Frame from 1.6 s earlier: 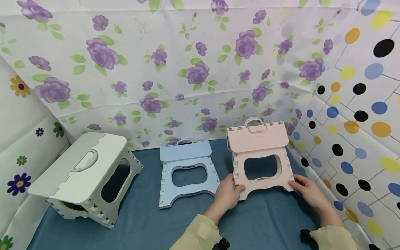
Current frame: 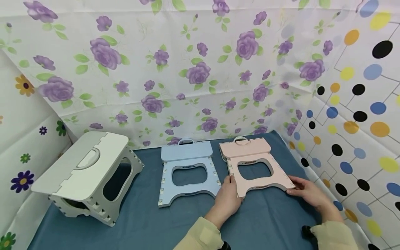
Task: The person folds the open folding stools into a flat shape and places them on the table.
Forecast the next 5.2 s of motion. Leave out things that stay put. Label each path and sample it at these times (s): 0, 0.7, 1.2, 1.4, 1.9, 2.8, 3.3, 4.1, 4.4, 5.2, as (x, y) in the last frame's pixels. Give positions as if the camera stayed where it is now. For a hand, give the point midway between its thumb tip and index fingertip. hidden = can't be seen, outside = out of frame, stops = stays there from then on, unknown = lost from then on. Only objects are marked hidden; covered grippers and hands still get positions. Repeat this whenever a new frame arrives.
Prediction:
pale gray-green folding stool: (90, 176) (90, 176) (90, 176) (90, 176) (90, 176) (90, 176) (90, 177) (89, 182) (88, 186) (89, 191)
left hand: (234, 183) (233, 182) (225, 177) (208, 177) (160, 189) (83, 209) (89, 195) (91, 190) (84, 201) (75, 205)
right hand: (281, 181) (279, 180) (281, 181) (282, 180) (285, 173) (284, 164) (281, 166) (274, 168) (255, 168) (201, 176)

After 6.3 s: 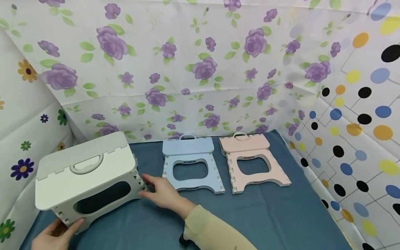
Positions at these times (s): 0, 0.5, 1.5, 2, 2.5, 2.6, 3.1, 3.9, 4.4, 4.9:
left hand: (75, 213) (73, 211) (73, 205) (75, 204) (76, 204) (76, 204) (76, 205) stops
right hand: (140, 181) (137, 190) (136, 198) (136, 198) (134, 199) stops

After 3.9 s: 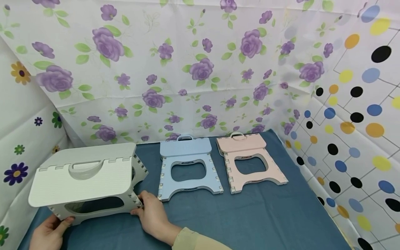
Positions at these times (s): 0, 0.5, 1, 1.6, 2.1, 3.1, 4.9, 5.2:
pale gray-green folding stool: (88, 183) (88, 184) (88, 184) (87, 185) (86, 186) (85, 189) (81, 192) (80, 192)
right hand: (132, 203) (133, 204) (133, 204) (133, 205) (133, 206) (132, 206) (136, 195) (136, 197)

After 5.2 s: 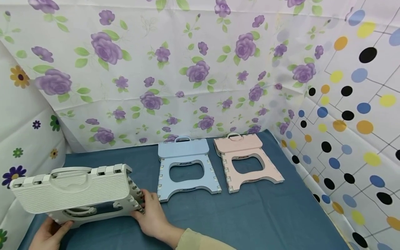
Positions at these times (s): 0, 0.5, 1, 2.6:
pale gray-green folding stool: (79, 194) (74, 198) (75, 196) (107, 188)
right hand: (135, 198) (133, 204) (132, 206) (133, 197)

